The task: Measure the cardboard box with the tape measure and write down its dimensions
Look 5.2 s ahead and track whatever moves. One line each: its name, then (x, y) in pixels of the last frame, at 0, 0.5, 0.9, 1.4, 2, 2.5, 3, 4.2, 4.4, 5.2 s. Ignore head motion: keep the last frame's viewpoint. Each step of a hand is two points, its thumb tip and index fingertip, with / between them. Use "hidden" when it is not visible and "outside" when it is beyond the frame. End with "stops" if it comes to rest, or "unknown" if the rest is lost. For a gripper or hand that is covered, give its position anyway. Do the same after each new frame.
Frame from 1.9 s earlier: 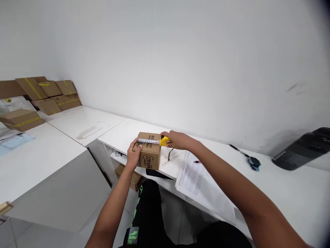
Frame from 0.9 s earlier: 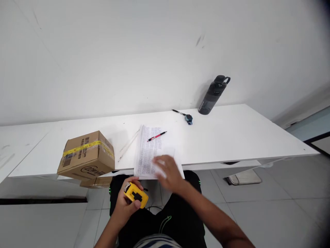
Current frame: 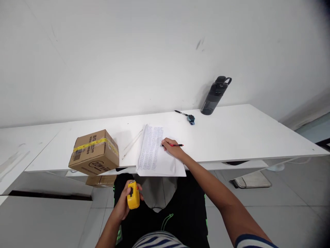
yellow tape measure: (133, 195) (122, 205) (134, 172) (138, 142) (140, 141) (139, 139) (140, 142) (139, 142) (137, 141) (149, 155)
red and black pen: (174, 145) (173, 146) (174, 145) (173, 145) (174, 145) (174, 145) (175, 145) (175, 144) (175, 144) (162, 146)
left hand: (131, 186)/(135, 184) (120, 197)/(128, 194) (136, 171)/(138, 164) (144, 142)/(138, 138) (145, 142)/(140, 137) (143, 141)/(139, 137) (143, 140)/(140, 140) (143, 145)/(140, 136) (140, 142)/(137, 135) (155, 162)/(141, 148)
right hand: (163, 141)/(163, 147) (161, 143)/(166, 150) (162, 143)/(165, 150) (162, 143)/(167, 149) (164, 142)/(171, 147) (163, 142)/(170, 148) (164, 143)/(169, 149) (165, 141)/(167, 148) (164, 141)/(166, 148) (154, 161)/(147, 138)

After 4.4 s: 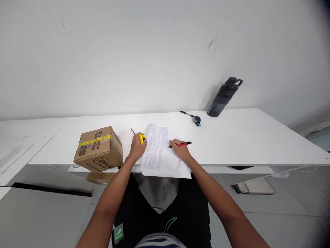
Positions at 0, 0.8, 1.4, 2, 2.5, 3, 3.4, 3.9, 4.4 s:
yellow tape measure: (141, 138) (157, 153) (162, 159) (136, 174) (144, 208) (159, 210) (168, 229) (171, 234) (196, 177)
red and black pen: (181, 144) (167, 143) (157, 143) stops
left hand: (145, 140)/(142, 133) (163, 160)/(150, 146) (164, 163)/(156, 151) (124, 177)/(124, 150) (135, 232)/(126, 193) (150, 245)/(134, 198) outside/(139, 215) outside/(124, 227) (86, 177)/(74, 180)
right hand: (170, 140)/(172, 148) (164, 160)/(155, 136) (166, 160)/(162, 147) (133, 195)/(135, 158) (142, 228)/(132, 186) (159, 222)/(148, 187) outside/(152, 207) outside/(161, 205) (198, 185)/(181, 164)

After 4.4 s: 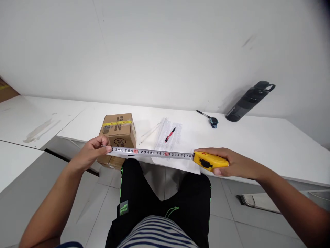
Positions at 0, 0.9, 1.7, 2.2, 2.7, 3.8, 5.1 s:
yellow tape measure: (210, 162) (196, 162) (179, 169) (163, 167) (141, 117) (108, 153) (131, 114)
left hand: (111, 146)/(101, 147) (145, 157)/(134, 157) (174, 172)/(176, 157) (153, 167)/(148, 160) (100, 123)/(97, 127) (118, 112)/(116, 116) (117, 141)/(115, 132)
right hand: (210, 171)/(194, 153) (198, 162)/(182, 156) (181, 172)/(166, 164) (160, 178)/(157, 154) (134, 107)/(140, 120) (102, 144)/(101, 155) (136, 101)/(131, 117)

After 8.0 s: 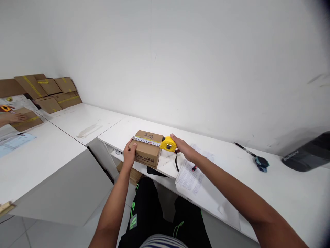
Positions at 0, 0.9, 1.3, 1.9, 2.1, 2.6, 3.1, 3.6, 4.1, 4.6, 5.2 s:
small cardboard box with yellow tape: (147, 148) (147, 149) (147, 151) (150, 148) (150, 146) (152, 134) stops
yellow tape measure: (169, 144) (168, 144) (161, 143) (167, 138) (176, 138) (182, 166) (186, 156) (188, 157) stops
red and black pen: (195, 167) (195, 167) (195, 167) (195, 167) (195, 167) (195, 167) (215, 153) (243, 173) (233, 171) (231, 171) (231, 173)
left hand: (135, 143)/(133, 139) (135, 143)/(133, 139) (135, 143)/(132, 139) (139, 145)/(134, 140) (139, 144)/(135, 139) (178, 169)/(179, 156) (192, 160)/(188, 152) (193, 163)/(187, 153) stops
right hand: (170, 134)/(166, 142) (165, 150)/(174, 132) (160, 146)/(160, 136) (165, 141)/(169, 132) (171, 143)/(178, 135) (193, 164)/(181, 158) (214, 159)/(212, 159) (218, 169)/(224, 171) (215, 168)/(215, 175) (214, 168)/(213, 174) (216, 168)/(215, 175)

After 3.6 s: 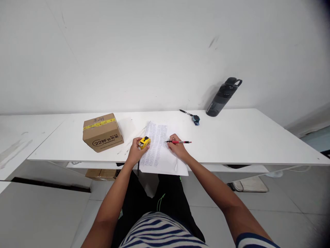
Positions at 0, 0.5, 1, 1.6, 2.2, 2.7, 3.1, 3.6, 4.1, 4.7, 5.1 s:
small cardboard box with yellow tape: (103, 133) (103, 133) (103, 133) (103, 133) (103, 133) (103, 133) (103, 133) (104, 135) (111, 136) (117, 136) (123, 137)
yellow tape measure: (144, 143) (145, 142) (144, 142) (145, 142) (144, 142) (144, 142) (143, 144) (103, 139) (80, 133) (121, 124) (112, 118)
red and black pen: (178, 142) (174, 142) (174, 142) (175, 143) (175, 142) (176, 142) (170, 143) (150, 148) stops
left hand: (148, 146)/(142, 139) (148, 146)/(143, 141) (148, 146)/(143, 142) (148, 146)/(142, 140) (148, 146)/(141, 141) (148, 146)/(140, 141) (146, 146)/(139, 143) (99, 148)/(93, 138) unknown
right hand: (167, 143)/(171, 142) (165, 143)/(167, 148) (165, 143)/(166, 148) (166, 142)/(167, 148) (166, 143)/(169, 149) (166, 143)/(172, 149) (169, 141)/(168, 135) (100, 146)/(100, 129) (79, 136)/(73, 129) (120, 127)/(117, 119) (111, 123)/(108, 112)

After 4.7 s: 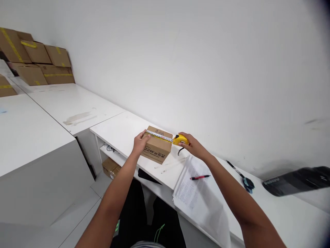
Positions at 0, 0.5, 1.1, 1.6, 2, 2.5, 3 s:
small cardboard box with yellow tape: (157, 145) (162, 149) (160, 155) (164, 150) (162, 151) (157, 155) (166, 160)
yellow tape measure: (180, 141) (180, 133) (166, 138) (191, 156) (195, 151) (179, 145) (161, 146)
left hand: (150, 135)/(146, 130) (163, 148)/(145, 141) (158, 144)/(151, 136) (158, 143)/(156, 138) (155, 147)/(153, 141) (144, 161)/(139, 156) unknown
right hand: (179, 143)/(178, 134) (178, 137)/(179, 126) (166, 141)/(166, 133) (189, 159)/(190, 149) (193, 154)/(200, 143) (180, 147)/(182, 139) (160, 150)/(159, 137)

